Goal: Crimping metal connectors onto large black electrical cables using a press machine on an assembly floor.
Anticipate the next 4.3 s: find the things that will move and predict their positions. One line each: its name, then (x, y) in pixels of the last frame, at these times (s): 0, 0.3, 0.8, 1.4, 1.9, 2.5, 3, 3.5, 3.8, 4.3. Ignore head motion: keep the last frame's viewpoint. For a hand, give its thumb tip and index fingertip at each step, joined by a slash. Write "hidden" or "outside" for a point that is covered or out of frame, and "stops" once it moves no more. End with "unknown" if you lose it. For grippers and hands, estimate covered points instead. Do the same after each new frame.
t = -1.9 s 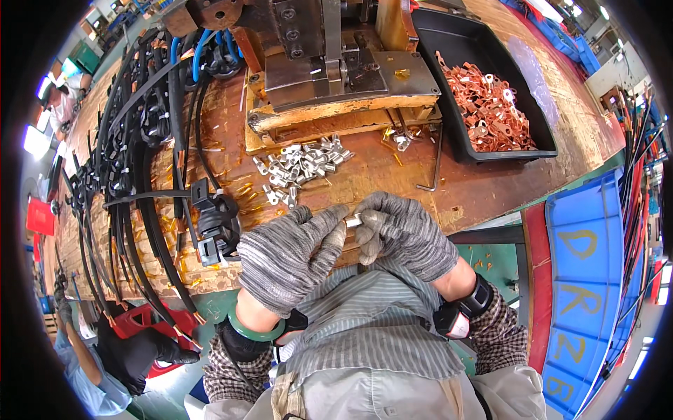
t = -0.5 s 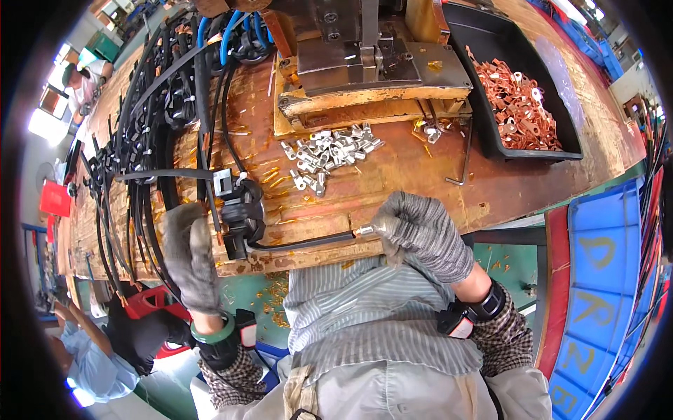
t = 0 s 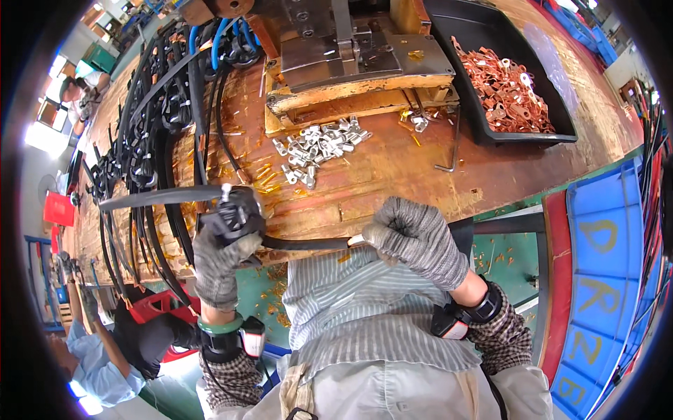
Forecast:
black cable assembly with round housing: (237, 215) (174, 197) (164, 95) (173, 60) (175, 61) (167, 80) (158, 82) (156, 181) (178, 188) (202, 231)
silver metal lug connector: (356, 240) (365, 202) (364, 88) (335, 54) (334, 63) (322, 75) (322, 73) hidden hidden hidden
left hand: (259, 238)/(242, 213) (206, 215)/(167, 166) (218, 121)/(170, 90) (205, 90)/(169, 65) (202, 89)/(165, 66) (199, 96)/(166, 72) (191, 95)/(158, 73) (172, 187)/(159, 172) (219, 210)/(172, 174) (228, 258)/(192, 182)
right hand: (369, 235)/(377, 237) (385, 198)/(384, 210) (393, 80)/(382, 95) (357, 42)/(354, 63) (354, 38)/(359, 45) (390, 38)/(399, 48) (436, 40)/(433, 53) (342, 186)/(331, 137) (362, 199)/(359, 171) (276, 318)/(243, 290)

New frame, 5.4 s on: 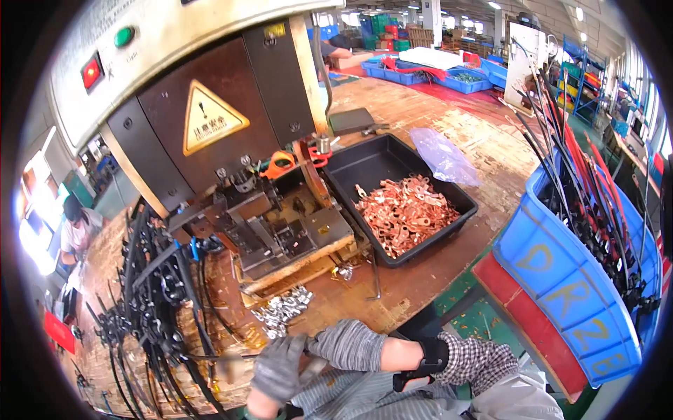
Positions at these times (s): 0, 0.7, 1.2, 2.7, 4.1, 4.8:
black cable assembly with round housing: (219, 367) (183, 332) (182, 329) (190, 334) (190, 337) (182, 327)
copper lug connector: hidden hidden hidden (353, 230) (336, 333) (301, 270)
left hand: (322, 364)/(306, 338) (332, 365)/(328, 349) (328, 350)/(324, 335) (316, 337)/(313, 331) (322, 337)/(323, 327) (252, 308)/(251, 309)
right hand: (322, 353)/(313, 341) (334, 355)/(342, 365) (369, 229)/(378, 220) (366, 231)/(363, 226) (346, 332)/(342, 322) (309, 264)/(306, 262)

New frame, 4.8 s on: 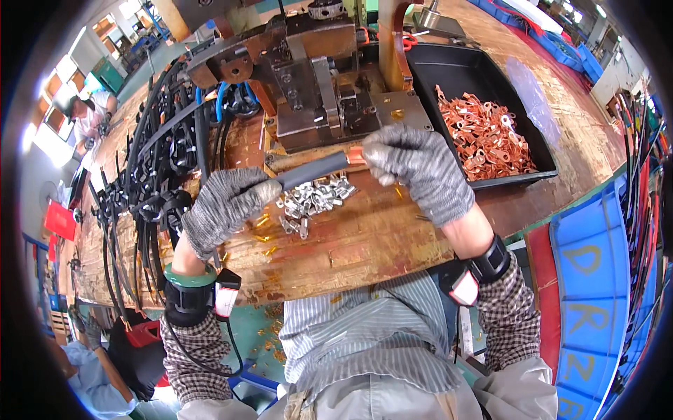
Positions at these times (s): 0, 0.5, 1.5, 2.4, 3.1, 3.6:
black cable assembly with round housing: (173, 207) (177, 152) (260, 125) (263, 137) (181, 220) (184, 223)
copper lug connector: (357, 155) (342, 121) (333, 112) (327, 115) (390, 252) (388, 250)
left hand: (275, 192)/(272, 192) (262, 157)/(254, 159) (237, 141)/(231, 136) (246, 158)/(238, 154) (183, 238)/(178, 211) (187, 225)/(178, 202)
right hand: (372, 151)/(367, 147) (366, 117)/(355, 108) (341, 101)/(336, 98) (428, 63)/(423, 65) (450, 65)/(448, 60) (445, 130)/(439, 125)

